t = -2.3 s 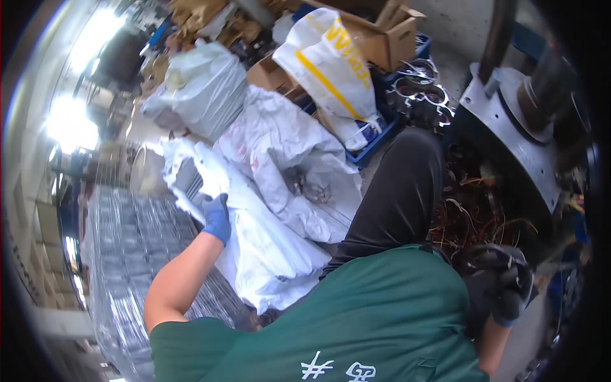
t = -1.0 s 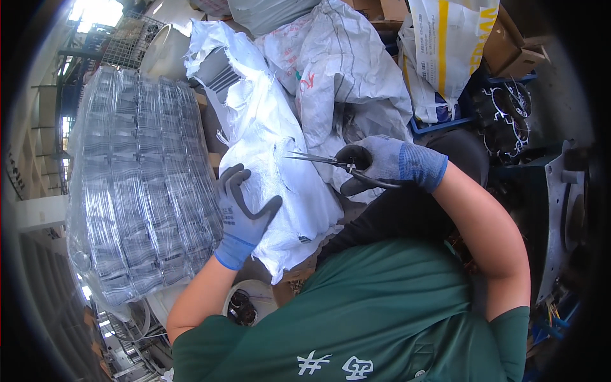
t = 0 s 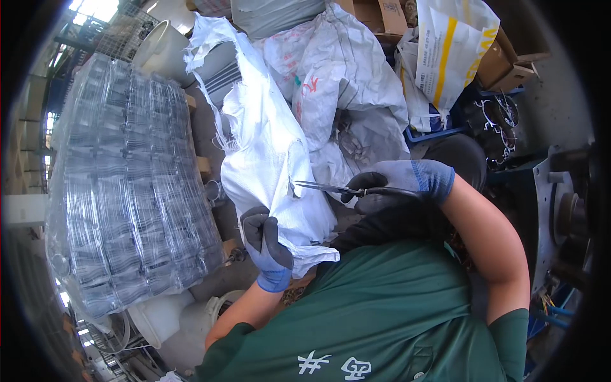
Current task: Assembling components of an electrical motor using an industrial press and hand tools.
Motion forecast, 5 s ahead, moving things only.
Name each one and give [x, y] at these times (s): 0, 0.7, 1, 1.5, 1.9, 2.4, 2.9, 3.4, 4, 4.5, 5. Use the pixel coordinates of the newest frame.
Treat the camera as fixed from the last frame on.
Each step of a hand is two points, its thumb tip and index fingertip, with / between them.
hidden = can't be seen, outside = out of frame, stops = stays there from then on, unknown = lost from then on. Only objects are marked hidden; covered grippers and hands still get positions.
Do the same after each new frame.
black-handled scissors: [357, 192] [289, 178] [271, 162] [257, 156] [269, 142] [282, 152] [269, 152] [262, 131] [377, 96] [373, 210] [373, 192]
white woven sack of wrapped sleeves: [265, 158] [247, 150] [226, 149] [220, 146] [214, 152] [206, 149] [193, 158] [186, 166] [245, 152] [271, 172] [270, 167]
left hand: [272, 220]/[270, 219] [303, 228]/[300, 229] [298, 226]/[293, 226] [301, 234]/[296, 236] [305, 233]/[293, 238] [310, 224]/[297, 237] [313, 227]/[300, 236] [317, 226]/[303, 237] [293, 219]/[291, 204] [315, 162]/[323, 152] [341, 154]/[348, 151]
right hand: [357, 210]/[350, 202] [284, 190]/[302, 202] [269, 172]/[285, 183] [241, 170]/[274, 160] [275, 163]/[296, 162] [294, 164]/[306, 170] [275, 166]/[285, 167] [255, 150]/[275, 142] [390, 103]/[387, 89] [375, 219]/[384, 202] [347, 194]/[375, 201]

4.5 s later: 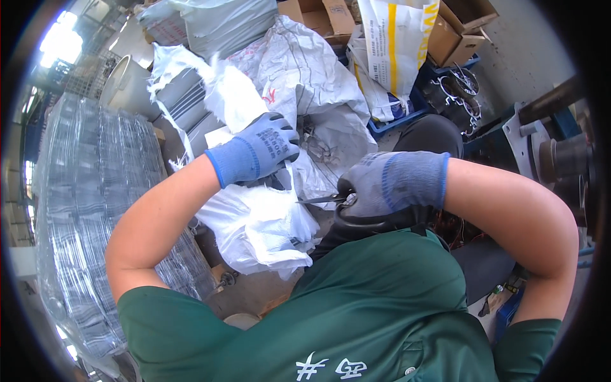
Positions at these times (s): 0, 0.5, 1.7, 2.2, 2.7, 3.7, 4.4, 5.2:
black-handled scissors: [346, 199] [343, 182] [306, 182] hidden hidden [501, 314] [328, 333] hidden
white woven sack of wrapped sleeves: [239, 181] [237, 174] [270, 172] [277, 149] [255, 159] [242, 130] stops
left hand: [282, 166]/[288, 155] [305, 154]/[312, 150] [303, 146]/[313, 139] [329, 117]/[335, 108] [315, 103]/[316, 99] [269, 137]/[279, 128] [356, 97]/[354, 99] [385, 137]/[377, 134]
right hand: [348, 206]/[356, 190] [316, 188]/[347, 192] [293, 184]/[306, 187] [290, 188]/[298, 186] [333, 169]/[333, 162] [495, 319]/[504, 309] [336, 322]/[330, 324] [430, 366]/[432, 363]

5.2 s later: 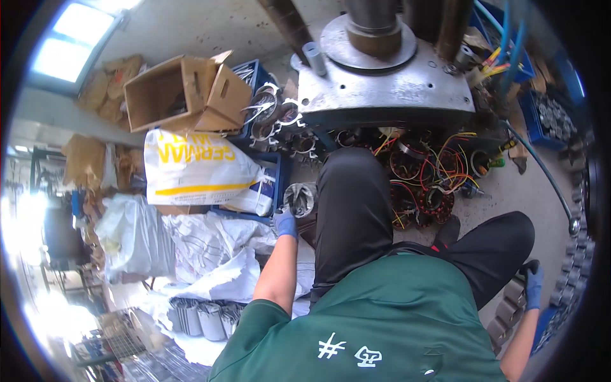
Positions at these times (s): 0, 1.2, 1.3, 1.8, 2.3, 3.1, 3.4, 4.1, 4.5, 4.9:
shiny steel motor sleeve: hidden [255, 167] [260, 120] [432, 126] [443, 96] [449, 71] [455, 70] [418, 82] stops
white and gray striped wrapping cloth: hidden [245, 167] [252, 120] [433, 121] [440, 91] [445, 55] [439, 37] [285, 180] [326, 179] [332, 179]
gray leaf-patterned wrapping cloth: [300, 200] [300, 200] [300, 200] [300, 200] [300, 200] [300, 200] [300, 200] [300, 200] [300, 200] [291, 189]
left hand: [286, 207]/[283, 210] [259, 185]/[248, 172] [270, 149]/[254, 128] [421, 170]/[431, 130] [433, 136]/[422, 119] [452, 89]/[406, 42] [462, 82]/[409, 29] [274, 188]/[258, 175] [319, 174]/[294, 177] [312, 173]/[302, 177]
right hand: [523, 271]/[523, 265] [275, 152]/[270, 130] [294, 118]/[287, 94] [467, 113]/[454, 96] [451, 84]/[454, 65] [464, 42]/[461, 33] [466, 48]/[460, 25] [244, 128]/[239, 118] [273, 154]/[271, 154] [281, 160]/[274, 154]

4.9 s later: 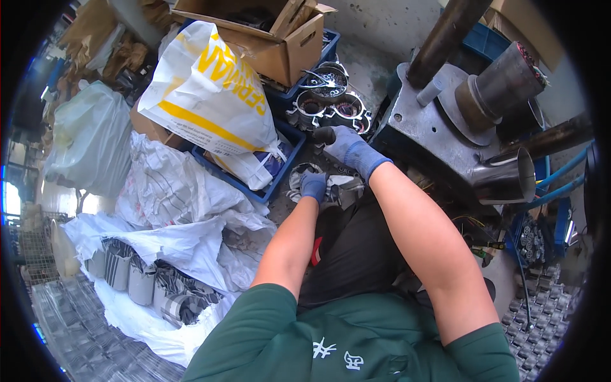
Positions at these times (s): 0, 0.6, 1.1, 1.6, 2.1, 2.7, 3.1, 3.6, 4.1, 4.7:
crumpled white sack with red markings: [181, 191] [181, 191] [181, 191] [181, 191] [181, 191] [181, 191] [181, 191] [204, 194] [174, 210] [200, 208]
white and gray striped wrapping cloth: [339, 189] [301, 193] [306, 221] [267, 155] [294, 205] [305, 207] [226, 201] [262, 228] [171, 216] hidden
shiny steel motor sleeve: [305, 181] [313, 169] [325, 167] [306, 175] [323, 191] [316, 186] [311, 182] stops
gray leaf-patterned wrapping cloth: [303, 179] [313, 165] [325, 166] [313, 187] [313, 171] [273, 155] [241, 167] hidden hidden hidden
left hand: [324, 172]/[309, 170] [290, 178]/[294, 165] [318, 207]/[317, 189] [281, 155]/[272, 148] [305, 192]/[306, 181] [280, 157]/[273, 142] [244, 190]/[247, 172] [244, 206]/[230, 199] [145, 202]/[132, 189] [166, 217]/[154, 209]
right hand: [324, 149]/[315, 138] [339, 147]/[326, 133] [345, 128]/[340, 133] [332, 150]/[334, 144] [324, 183]/[321, 174] [290, 163]/[285, 142] [241, 178]/[242, 180] [273, 209]/[250, 187] [175, 192]/[179, 177] [231, 178]/[231, 173]

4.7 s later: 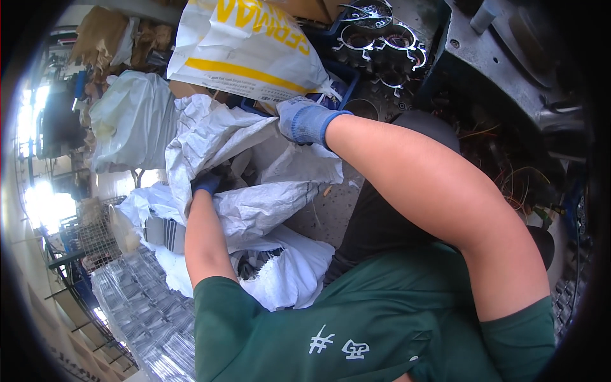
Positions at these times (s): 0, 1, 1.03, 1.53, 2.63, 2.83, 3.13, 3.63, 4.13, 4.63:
left hand: [214, 178]/[202, 173] [324, 120]/[324, 112] [351, 103]/[354, 93] [560, 136]/[571, 103] unknown
right hand: [272, 124]/[272, 119] [510, 132]/[506, 115] [545, 170]/[545, 157] unknown

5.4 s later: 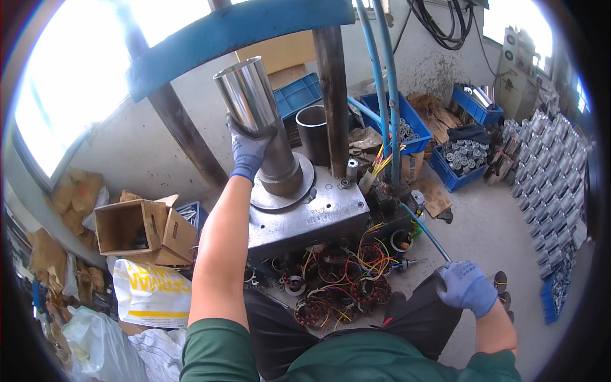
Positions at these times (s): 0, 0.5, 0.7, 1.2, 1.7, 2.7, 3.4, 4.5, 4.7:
crumpled white sack with red markings: [158, 353] [158, 353] [158, 353] [158, 353] [158, 353] [158, 353] [158, 353] [220, 353] [193, 367]
blue press lever with ball knob: [427, 233] [427, 232] [431, 230] [431, 229] [434, 230] [444, 200] [443, 216] [463, 229] [426, 225]
left hand: [273, 130]/[229, 114] [298, 196]/[280, 177] [327, 211]/[317, 191] [322, 209]/[314, 203] [299, 207]/[295, 197] [285, 198]/[276, 180] [238, 204]/[236, 199] [229, 362]/[228, 364] [221, 371]/[219, 376]
right hand: [439, 285]/[441, 276] [442, 283]/[443, 276] [445, 279]/[447, 271] [448, 281]/[447, 275] [450, 282]/[448, 275] [466, 183]/[457, 163] [466, 264]/[459, 254] [478, 275]/[472, 260] [453, 272]/[448, 257]

